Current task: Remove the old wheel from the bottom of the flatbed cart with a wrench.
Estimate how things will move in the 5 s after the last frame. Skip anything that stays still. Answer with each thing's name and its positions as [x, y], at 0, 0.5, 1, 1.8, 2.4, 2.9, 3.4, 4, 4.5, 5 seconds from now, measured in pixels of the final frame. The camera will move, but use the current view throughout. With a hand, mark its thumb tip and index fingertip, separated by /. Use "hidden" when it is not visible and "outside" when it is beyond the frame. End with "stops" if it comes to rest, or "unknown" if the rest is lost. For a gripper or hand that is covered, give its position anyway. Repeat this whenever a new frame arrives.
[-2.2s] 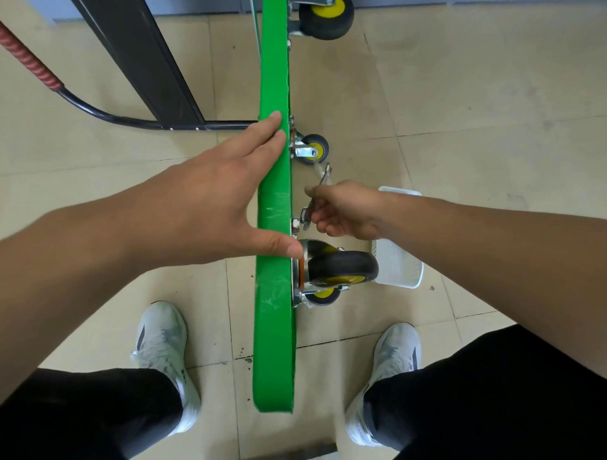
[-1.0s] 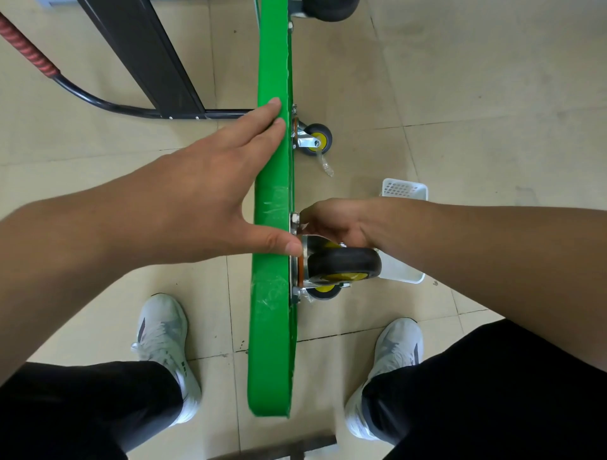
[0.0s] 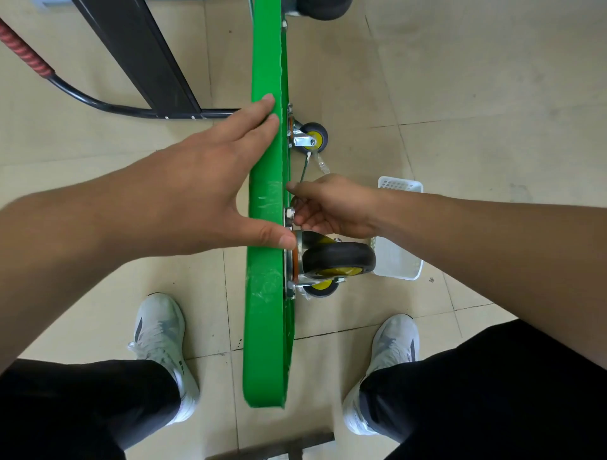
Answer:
silver wrench: [303, 176] [300, 150] [342, 115] [415, 202] [396, 228] [384, 231] [382, 237] [385, 251] stops
left hand: [297, 249]/[285, 108] [299, 251]/[284, 108] [302, 232]/[303, 90] [365, 200]/[394, 104] [361, 190]/[385, 123] [360, 188]/[375, 122] [352, 191]/[366, 131] [339, 216]/[360, 142] [319, 261]/[337, 160] [279, 291]/[306, 157]
right hand: [286, 186]/[294, 211] [286, 185]/[299, 198] [320, 144]/[333, 163] [402, 212]/[413, 227] [389, 244]/[396, 250] [383, 257]/[384, 258] [384, 266]/[385, 261] [399, 236]/[402, 222] [431, 199]/[443, 185] [371, 180]/[379, 153]

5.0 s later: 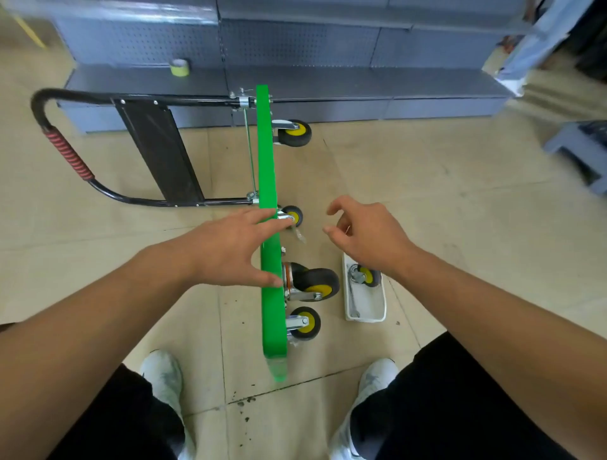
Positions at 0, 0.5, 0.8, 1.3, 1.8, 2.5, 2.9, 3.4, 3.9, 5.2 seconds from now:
small silver hex nut: [284, 250] hidden hidden hidden [285, 248] [286, 246] [286, 248] [287, 246] [288, 244] [297, 242]
left hand: [282, 282]/[292, 214] [281, 274]/[283, 219] [291, 277]/[296, 256] [294, 278]/[295, 270] [296, 277]/[291, 273] [294, 276]/[286, 272] stops
right hand: [326, 225]/[329, 212] [283, 244]/[279, 247] [281, 247]/[278, 249] [281, 250]/[281, 252] [286, 252]/[284, 246] [282, 255]/[284, 248] [283, 239]/[286, 251] [282, 256]/[284, 250] [284, 260]/[285, 248] [289, 259]/[291, 247]

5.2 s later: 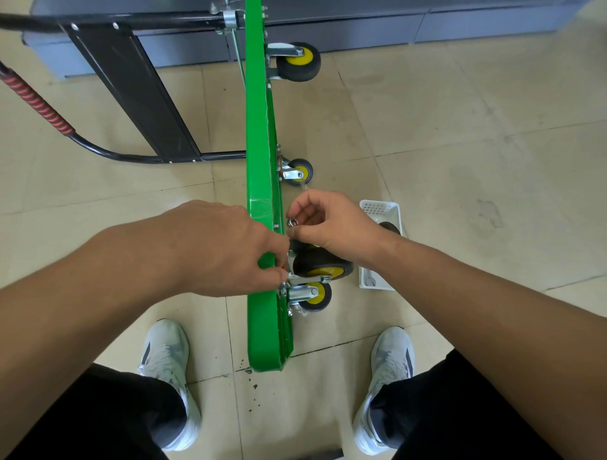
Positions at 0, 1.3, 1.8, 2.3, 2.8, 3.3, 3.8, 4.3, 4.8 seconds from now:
small silver hex nut: [292, 223] [380, 265] [374, 274] [374, 274] [374, 274] hidden hidden hidden hidden
left hand: [293, 267]/[282, 259] [292, 266]/[285, 256] [289, 264]/[287, 251] [293, 264]/[284, 256] [292, 260]/[282, 254] [289, 257]/[284, 254] [289, 262]/[284, 253] [287, 270]/[282, 253] [284, 283]/[289, 260]
right hand: [290, 234]/[291, 219] [378, 268]/[379, 263] [381, 265]/[385, 251] [387, 235]/[390, 225] [362, 225]/[358, 202] [302, 294]/[301, 275] [286, 275]/[289, 278] [279, 278]/[282, 276] [279, 283]/[282, 275]

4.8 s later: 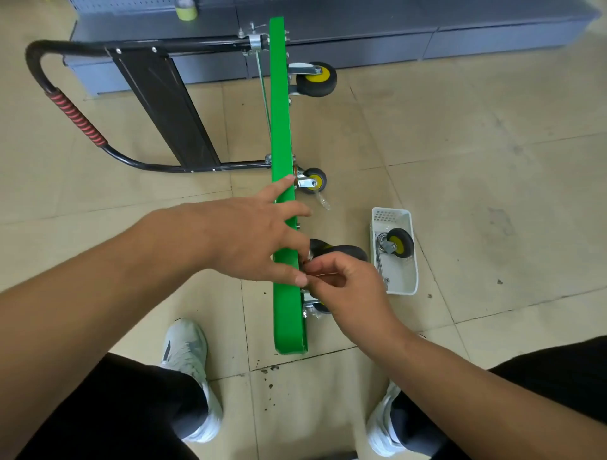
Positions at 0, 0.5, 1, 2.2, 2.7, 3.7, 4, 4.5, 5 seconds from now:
left hand: [310, 274]/[312, 256] [304, 295]/[318, 248] stops
right hand: [302, 278]/[305, 270] [308, 276]/[310, 268] [306, 274]/[308, 275] [312, 265]/[316, 265] [307, 271]/[306, 274] [310, 267]/[309, 284] [308, 279]/[308, 273] [305, 276]/[308, 270] [314, 278]/[316, 269]

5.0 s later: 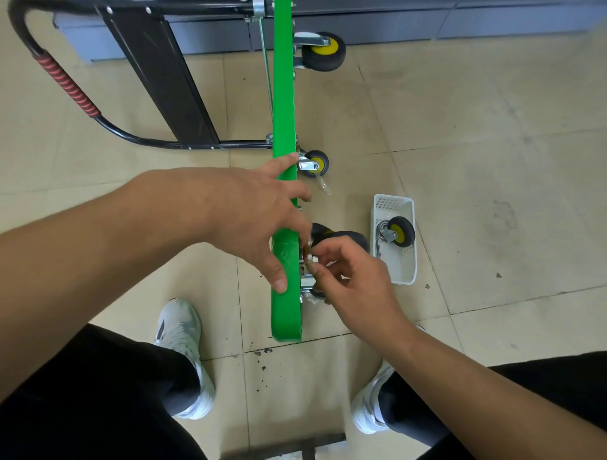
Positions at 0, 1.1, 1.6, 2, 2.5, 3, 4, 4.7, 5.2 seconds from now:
small silver hex nut: [312, 258] [410, 246] [415, 245] [389, 264] stops
right hand: [311, 264]/[314, 255] [406, 253]/[407, 247] [413, 251]/[415, 246] [416, 254]/[418, 244] [400, 234]/[399, 228] [373, 247]/[376, 225] [296, 266]/[292, 273] stops

